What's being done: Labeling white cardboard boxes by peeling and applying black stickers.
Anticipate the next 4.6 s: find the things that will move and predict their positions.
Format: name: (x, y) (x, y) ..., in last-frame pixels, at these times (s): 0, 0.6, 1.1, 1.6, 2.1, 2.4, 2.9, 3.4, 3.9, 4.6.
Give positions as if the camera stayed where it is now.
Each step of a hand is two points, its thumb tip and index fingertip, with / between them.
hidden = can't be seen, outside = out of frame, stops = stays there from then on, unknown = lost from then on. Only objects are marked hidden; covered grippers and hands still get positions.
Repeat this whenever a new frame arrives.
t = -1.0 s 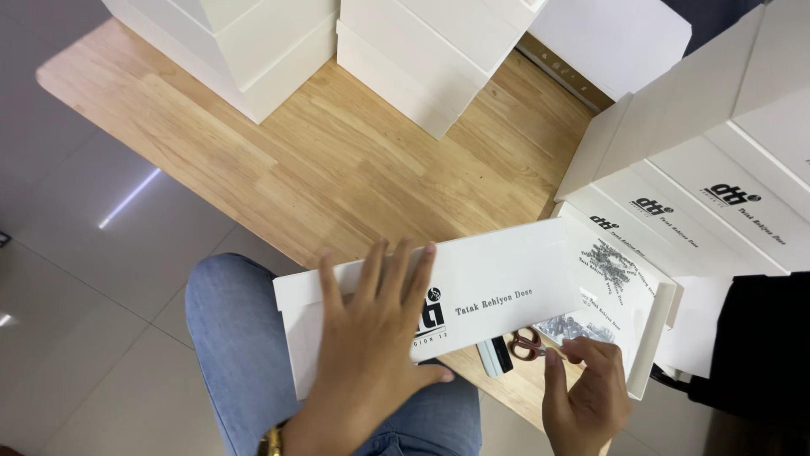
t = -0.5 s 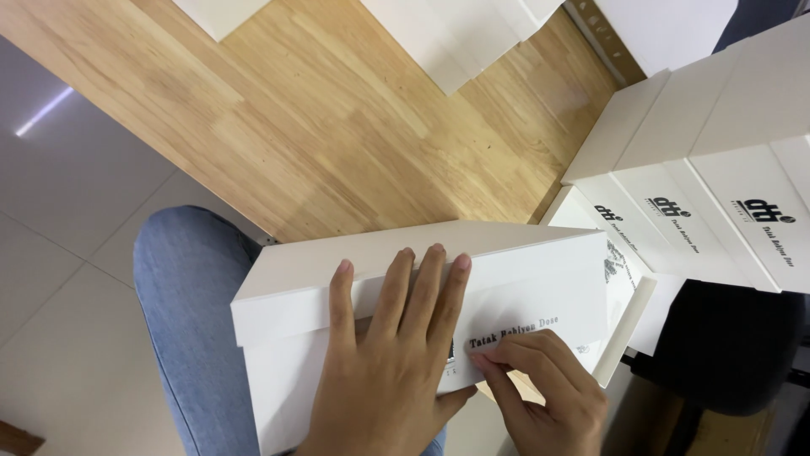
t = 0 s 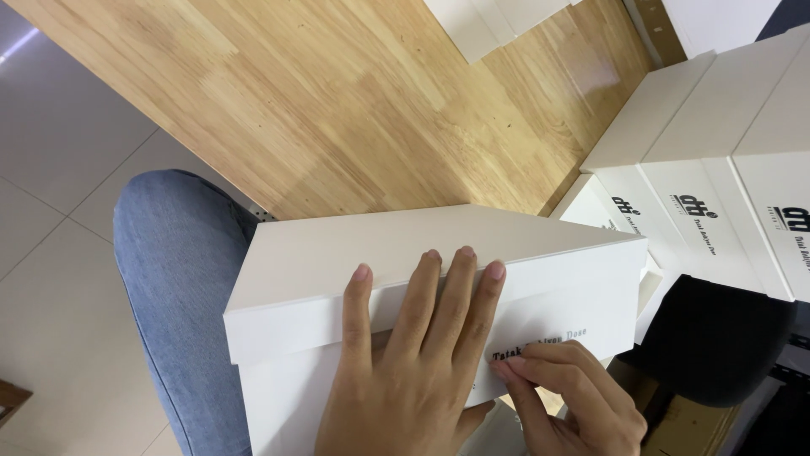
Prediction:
left hand: (495, 363)/(493, 264) (489, 375)/(494, 256) (496, 364)/(495, 258) (500, 355)/(495, 255) (484, 329)/(494, 255) (484, 324)/(495, 255) (489, 332)/(494, 256) (486, 327)/(494, 254) (482, 324)/(493, 254) (481, 321)/(490, 252)
right hand: (492, 357)/(514, 367) (509, 353)/(524, 367) (504, 346)/(510, 352) (494, 353)/(500, 358) (502, 349)/(503, 365) (510, 350)/(507, 368) (520, 343)/(519, 359) (498, 348)/(506, 360) (506, 345)/(506, 365) (508, 345)/(507, 361)

